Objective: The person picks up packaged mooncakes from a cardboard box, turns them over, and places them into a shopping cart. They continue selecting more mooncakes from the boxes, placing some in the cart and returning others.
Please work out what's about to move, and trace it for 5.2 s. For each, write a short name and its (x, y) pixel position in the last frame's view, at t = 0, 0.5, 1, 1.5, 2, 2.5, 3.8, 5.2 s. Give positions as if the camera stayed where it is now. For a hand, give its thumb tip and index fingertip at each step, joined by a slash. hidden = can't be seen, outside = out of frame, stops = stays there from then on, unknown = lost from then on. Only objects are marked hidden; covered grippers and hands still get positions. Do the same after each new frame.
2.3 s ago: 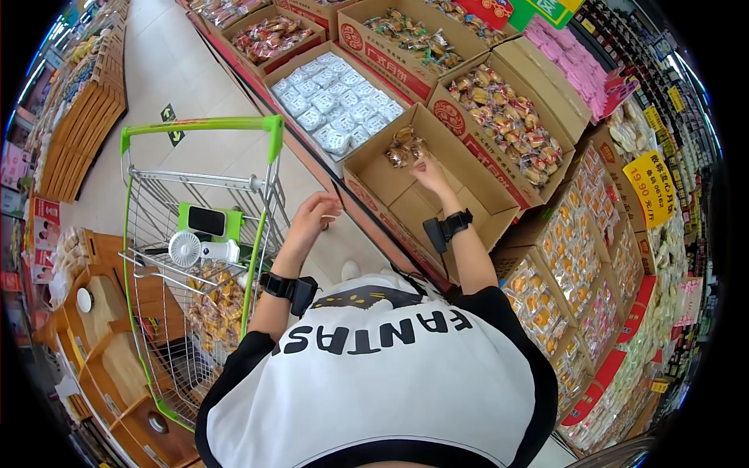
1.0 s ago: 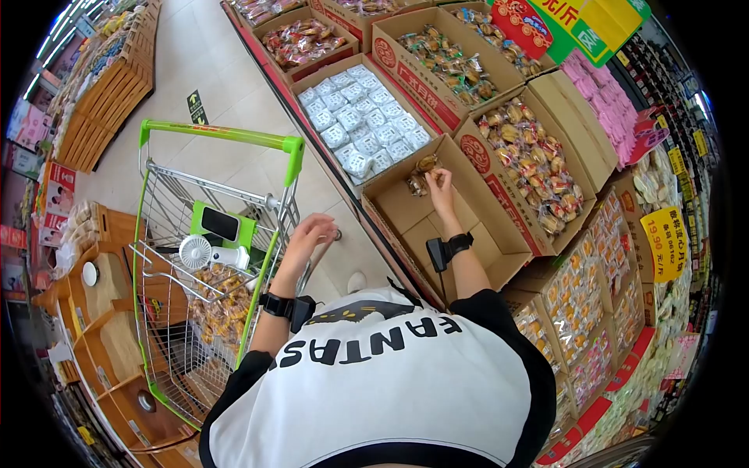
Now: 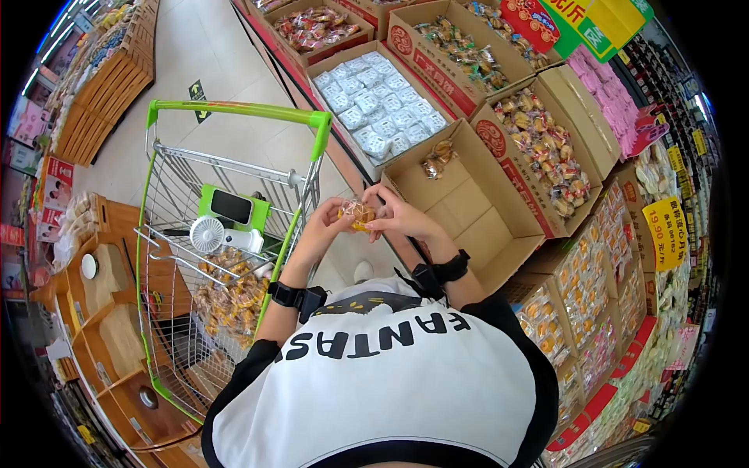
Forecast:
yellow-wrapped mooncake: (356, 214) (342, 214) (334, 207) (337, 201) (337, 201) (311, 194) (313, 198) (245, 275)
yellow-wrapped mooncake: (433, 167) (433, 167) (433, 167) (430, 163) (436, 154) (423, 136) (385, 158) (236, 272)
left hand: (351, 214)/(353, 201) (338, 218)/(340, 205) (332, 212)/(328, 199) (336, 207)/(331, 193) (333, 209)/(328, 193) (304, 201)/(296, 183) (291, 198)/(298, 185) (257, 282)/(231, 257)
right hand: (369, 224)/(367, 200) (368, 210)/(358, 192) (425, 177)/(425, 170) (418, 175)/(420, 165) (426, 156)/(433, 148) (432, 137)/(443, 130) (392, 176)/(389, 134) (264, 267)/(248, 235)

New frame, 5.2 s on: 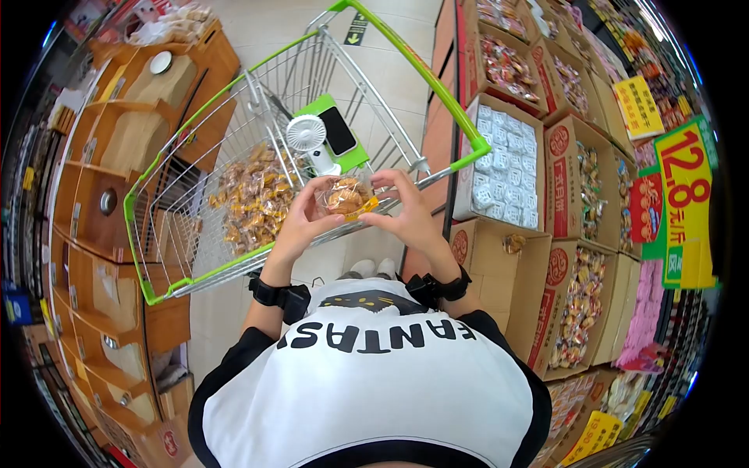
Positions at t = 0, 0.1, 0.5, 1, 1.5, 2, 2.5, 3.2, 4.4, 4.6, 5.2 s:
yellow-wrapped mooncake: (341, 201) (326, 205) (282, 246) hidden hidden hidden hidden hidden hidden hidden hidden
yellow-wrapped mooncake: (348, 195) (332, 197) (286, 240) hidden hidden hidden hidden hidden hidden hidden hidden
yellow-wrapped mooncake: (514, 243) (514, 243) (514, 243) (514, 243) (514, 243) (514, 243) (515, 244) (508, 243) (522, 232) (497, 222) (441, 209)
left hand: (343, 216)/(337, 176) (327, 220)/(318, 180) (280, 247)/(277, 228) (221, 210)/(209, 207) (354, 200)/(363, 202) (437, 219)/(444, 223) (447, 221)/(451, 225) (444, 219)/(449, 225) (459, 223)/(466, 225) (464, 230)/(473, 222) (436, 204)/(441, 195)
right hand: (363, 210)/(376, 175) (349, 212)/(357, 176) (300, 245)/(297, 217) (293, 246)/(277, 224) (380, 247)/(372, 234) (495, 237)/(487, 238) (519, 251)/(527, 243) (515, 236)/(519, 238) (533, 243)/(533, 230) (509, 236)/(510, 216) (456, 216)/(458, 208)

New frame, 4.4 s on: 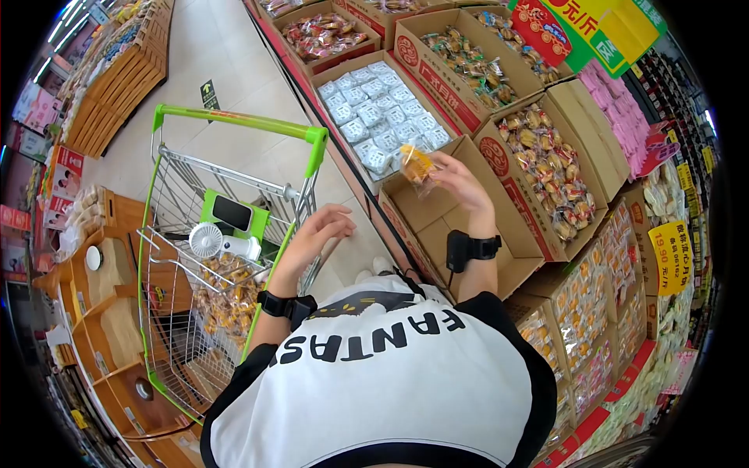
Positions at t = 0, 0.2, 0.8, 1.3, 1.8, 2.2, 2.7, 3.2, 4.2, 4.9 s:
yellow-wrapped mooncake: (417, 166) (377, 186) (322, 218) (311, 241) (290, 255) (271, 264) (272, 266) (252, 303) hidden hidden
left hand: (341, 219)/(351, 213) (346, 223)/(353, 207) (307, 222)/(310, 209) (297, 243)/(296, 227) (276, 255)/(279, 246) (242, 265)/(251, 271) (242, 274)/(253, 273) (226, 301)/(233, 303) (202, 302)/(201, 295) (302, 198)/(312, 194)
right hand: (432, 169)/(424, 156) (393, 190)/(382, 171) (333, 215)/(333, 205) (312, 226)/(313, 226) (288, 231)/(289, 227) (271, 241)/(275, 235) (268, 233)/(272, 231) (257, 285)/(262, 281) (279, 320)/(266, 317) (406, 186)/(401, 191)

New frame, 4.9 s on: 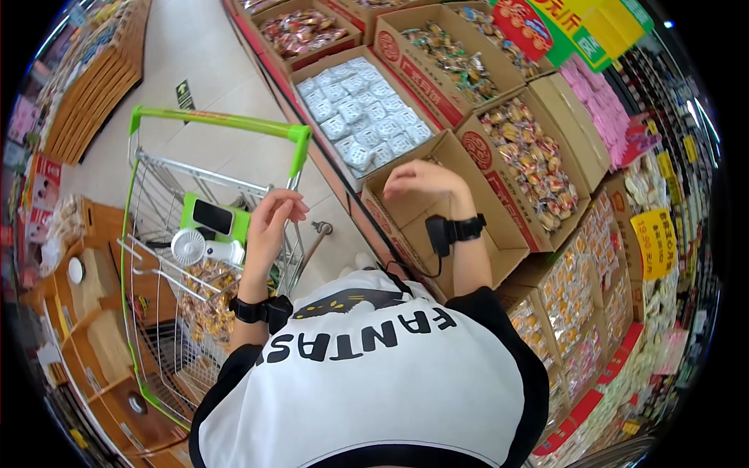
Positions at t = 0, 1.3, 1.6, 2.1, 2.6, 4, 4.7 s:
left hand: (288, 199)/(299, 195) (307, 194)/(318, 196) (301, 202)/(310, 201) (303, 209)/(310, 208) unknown
right hand: (393, 183)/(387, 188) (427, 167)/(429, 159) (423, 162)/(426, 154) (433, 168)/(436, 165) (439, 170)/(434, 170) (434, 174)/(437, 175) (433, 184)/(433, 187)

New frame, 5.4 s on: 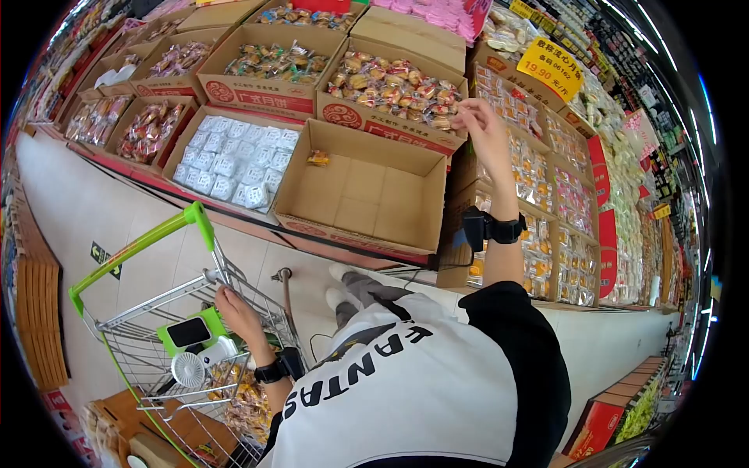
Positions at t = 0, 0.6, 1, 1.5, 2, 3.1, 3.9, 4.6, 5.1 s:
red-wrapped mooncake: hidden hidden hidden hidden hidden hidden (425, 100) (426, 92) (401, 94)
red-wrapped mooncake: hidden hidden hidden (436, 123) (436, 123) (436, 123) (439, 119) (442, 118) (467, 113)
left hand: (228, 289)/(226, 284) (235, 269)/(233, 259) (302, 189)/(309, 183) (411, 114)/(414, 108) (427, 110)/(434, 99) (426, 118)/(426, 104) (424, 111)/(425, 103) (417, 94)/(420, 88) (385, 101)/(388, 89)
right hand: (462, 108)/(459, 105) (471, 102)/(472, 101) (445, 108)/(448, 105) (438, 126)/(443, 112) (435, 128)/(445, 109) (436, 126)/(445, 111) (438, 125)/(448, 114) (442, 120)/(450, 102) (471, 111)/(472, 104)

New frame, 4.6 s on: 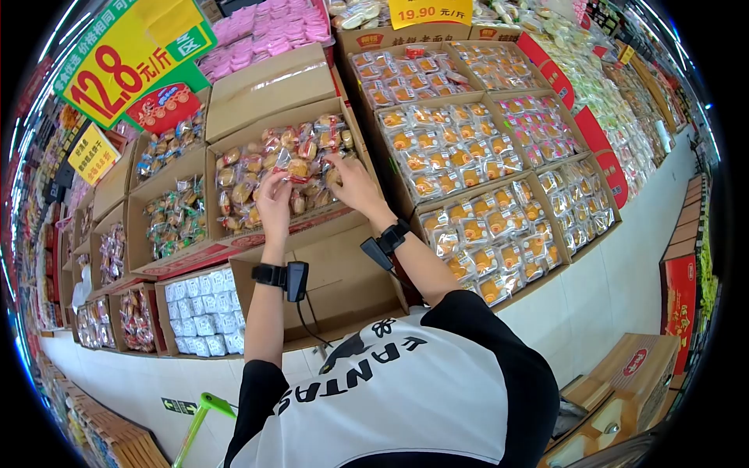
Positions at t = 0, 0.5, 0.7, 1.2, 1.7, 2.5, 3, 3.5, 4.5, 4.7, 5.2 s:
red-wrapped mooncake: (296, 171) (250, 248) (248, 282) (261, 347) (259, 380) (252, 401) (245, 419) (240, 441) (246, 457) (257, 458) outside
red-wrapped mooncake: (334, 177) (343, 177) (324, 255) (299, 344) (291, 376) (284, 391) (276, 389) (263, 394) (253, 405) (269, 427) outside
left hand: (289, 181)/(286, 172) (243, 269)/(235, 259) (242, 301)/(233, 292) (256, 357)/(248, 346) (261, 392)/(243, 375) (257, 413)/(246, 407) (257, 425)/(234, 426) (253, 446)/(233, 451) (258, 462)/outside (267, 464)/(251, 466) outside
right hand: (334, 181)/(329, 156) (342, 177)/(341, 165) (315, 248)/(308, 234) (292, 347)/(259, 338) (266, 373)/(256, 365) (267, 387)/(252, 386) (269, 394)/(241, 372) (270, 401)/(251, 396) (264, 413)/(239, 408) (281, 432)/(253, 430) outside

